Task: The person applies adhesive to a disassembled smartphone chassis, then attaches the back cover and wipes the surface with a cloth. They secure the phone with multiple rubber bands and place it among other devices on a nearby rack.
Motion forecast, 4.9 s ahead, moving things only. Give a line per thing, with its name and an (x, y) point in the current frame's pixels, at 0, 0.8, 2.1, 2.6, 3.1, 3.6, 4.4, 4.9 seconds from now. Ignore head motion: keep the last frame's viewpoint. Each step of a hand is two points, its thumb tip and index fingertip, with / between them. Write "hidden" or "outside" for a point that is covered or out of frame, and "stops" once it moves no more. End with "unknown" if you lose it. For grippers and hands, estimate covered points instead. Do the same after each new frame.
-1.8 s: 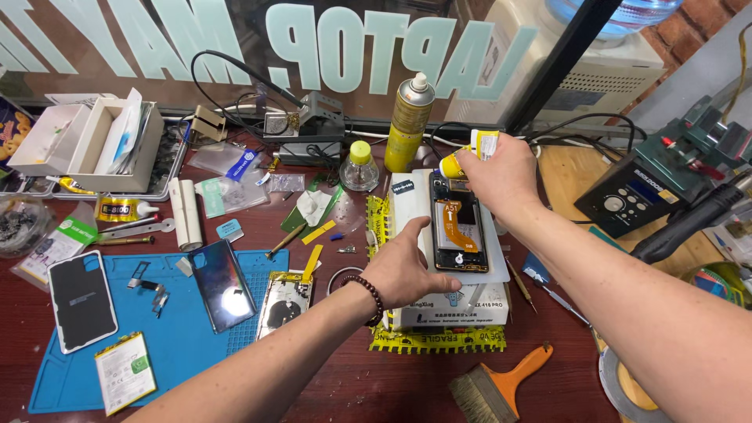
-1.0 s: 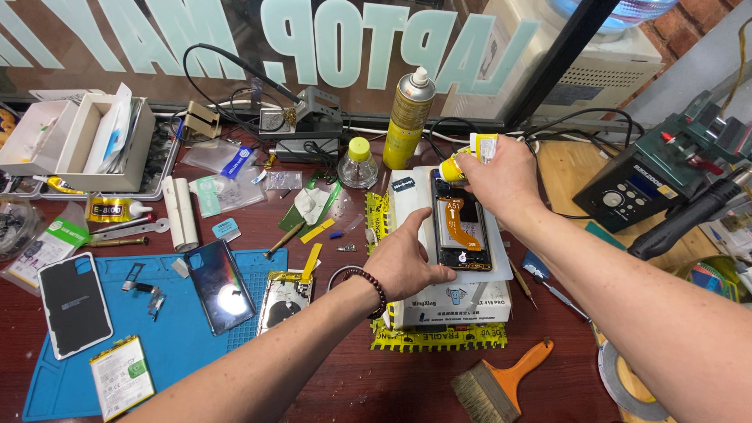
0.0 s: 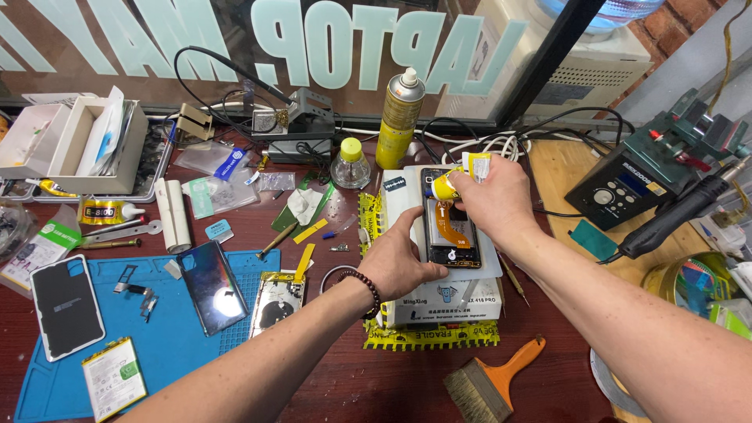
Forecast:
yellow glue tube with blue nozzle: (458, 180) (474, 187) (482, 188) (482, 162) (489, 152) (483, 153) (480, 136) (476, 68)
left hand: (443, 276)/(415, 207) (456, 270)/(428, 201) (459, 235)/(432, 176) (449, 203)/(421, 143) (446, 192)/(417, 128) (419, 193)/(392, 129) (376, 182)/(350, 109) (334, 157)/(306, 63)
right hand: (454, 175)/(460, 174) (470, 182)/(474, 181) (481, 183)/(484, 183) (476, 157)/(475, 157) (485, 145)/(480, 145) (478, 146)/(475, 147) (472, 126)/(472, 126) (472, 51)/(466, 58)

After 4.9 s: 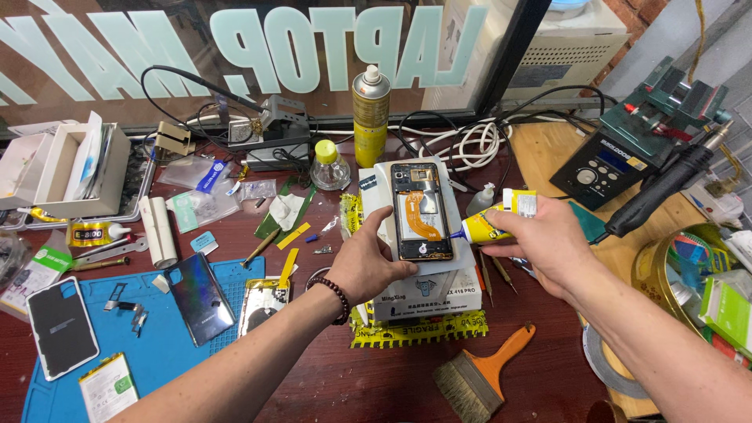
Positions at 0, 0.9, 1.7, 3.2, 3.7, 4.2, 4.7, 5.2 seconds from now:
yellow glue tube with blue nozzle: (493, 221) (377, 164) (376, 174) (392, 202) (395, 213) (400, 229) (439, 234) (538, 196)
left hand: (415, 273)/(388, 206) (367, 263)/(350, 213) (364, 263)/(347, 211) (375, 270)/(359, 216) (378, 270)/(360, 216) (381, 270)/(363, 217) (377, 270)/(367, 217) (373, 227)/(374, 208)
right hand: (491, 215)/(487, 211) (371, 162)/(381, 159) (371, 171)/(376, 169) (388, 200)/(391, 195) (392, 212)/(397, 207) (396, 227)/(403, 223) (440, 229)/(436, 226) (543, 187)/(528, 184)

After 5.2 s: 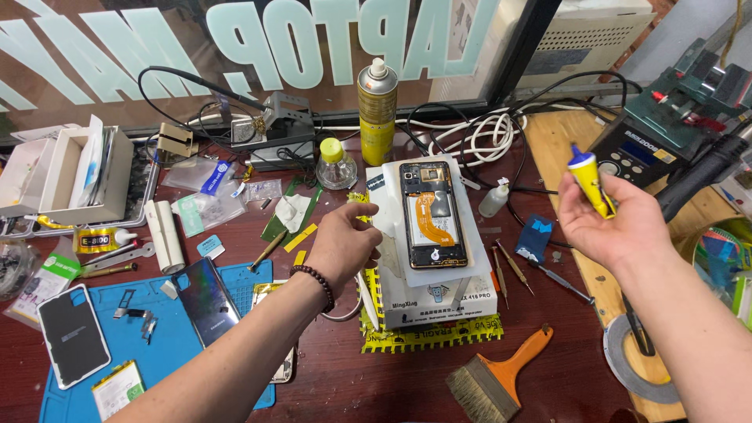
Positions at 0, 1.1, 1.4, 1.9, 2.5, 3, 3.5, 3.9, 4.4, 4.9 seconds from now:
yellow glue tube with blue nozzle: (591, 186) (456, 119) (479, 121) (501, 141) (515, 170) (485, 184) (148, 285) outside (110, 272) (154, 282)
small blue glue cap: (320, 240) (320, 240) (320, 240) (320, 240) (320, 240) (320, 240) (320, 240) (352, 246) (320, 158) (339, 165)
left hand: (377, 238)/(377, 212) (405, 208)/(407, 189) (407, 210)/(408, 191) (410, 223)/(411, 201) (412, 238)/(413, 214) (380, 200)/(437, 236) (105, 239)/(159, 243) outside/(32, 300) (120, 263)/(149, 251) (168, 279)/(194, 265)
right hand: (600, 174)/(577, 170) (453, 119)/(455, 113) (474, 119)/(476, 113) (497, 139)/(495, 131) (512, 168)/(509, 160) (486, 201)/(496, 166) (294, 238)/(291, 220) (278, 273)/(272, 258) (97, 163)/(113, 152) (142, 182)/(157, 168)

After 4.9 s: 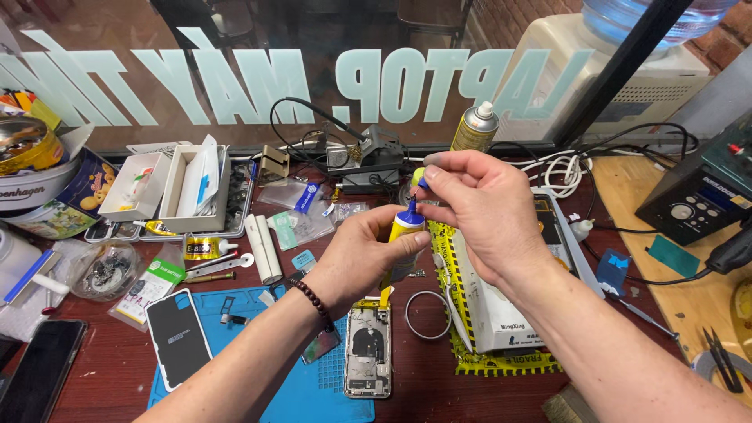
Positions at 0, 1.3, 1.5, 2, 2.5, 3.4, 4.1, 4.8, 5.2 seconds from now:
yellow glue tube with blue nozzle: (405, 241) (434, 238) (433, 237) (435, 239) (436, 240) (412, 229) (328, 236) (325, 244) (325, 244)
small blue glue cap: (422, 182) (438, 187) (440, 187) (443, 187) (444, 189) (425, 217) (326, 215) (331, 221) (331, 221)
left hand: (426, 238)/(429, 232) (452, 239)/(454, 231) (452, 238)/(454, 230) (454, 239)/(456, 234) (454, 242)/(456, 232) (429, 242)/(414, 234) (338, 238)/(321, 238) (204, 306)/(150, 297) (218, 305)/(160, 283)
right hand: (432, 170)/(427, 163) (461, 173)/(452, 166) (463, 174)/(454, 166) (465, 176)/(456, 168) (464, 179)/(455, 171) (431, 204)/(442, 212) (399, 224)/(412, 239) (358, 267)/(363, 272) (369, 274)/(373, 281)

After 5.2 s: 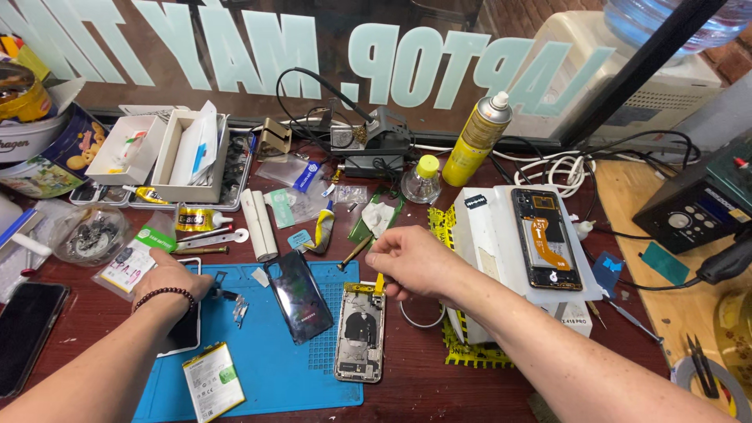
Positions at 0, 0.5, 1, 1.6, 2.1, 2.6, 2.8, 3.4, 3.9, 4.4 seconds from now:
black phone back cover with white-edged inner side: (182, 320) (183, 320) (183, 322) (406, 189) (492, 196) (495, 220) (533, 232) (562, 250) (527, 229) (516, 230)
thin flat metal tool: hidden hidden hidden hidden hidden hidden hidden (563, 197) (548, 189) (563, 166)
left hand: (209, 280)/(150, 253) (213, 277)/(160, 254) (212, 278)/(169, 256) (348, 150)/(349, 151) (451, 165)/(454, 164) (441, 173)/(449, 184) (457, 182)/(458, 190) (497, 201)/(494, 203) (481, 191)/(479, 194) (474, 196)/(470, 198)
right hand: (368, 259)/(372, 266) (369, 273)/(371, 278) (371, 284)/(374, 288) (455, 231)/(456, 228) (587, 198)/(589, 203) (581, 278)/(584, 282) (569, 281)/(569, 284) (600, 175)/(600, 179) (579, 164)/(582, 168) (595, 143)/(597, 147)

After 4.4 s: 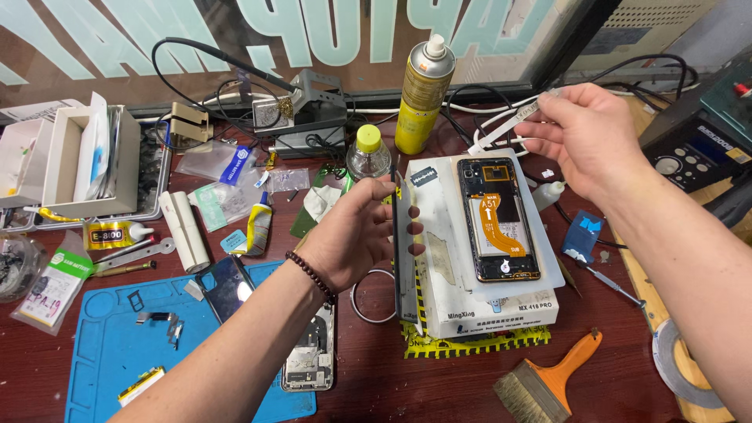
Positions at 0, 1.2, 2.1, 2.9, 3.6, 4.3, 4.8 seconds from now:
black phone back cover with white-edged inner side: (403, 247) (417, 221) (539, 196) (535, 176) (387, 226) (399, 223) (377, 227)
left hand: (387, 186)/(396, 181) (395, 154)/(440, 169) (420, 154)/(421, 138) (350, 206)/(340, 211) (397, 256)/(401, 254) (402, 263)/(395, 263) (370, 244)/(382, 244)
right hand: (543, 93)/(546, 98) (537, 248)/(535, 251) (517, 232)/(558, 210) (513, 229)/(554, 187) (388, 278)/(411, 223) (400, 260)/(419, 212) (378, 279)/(397, 232)

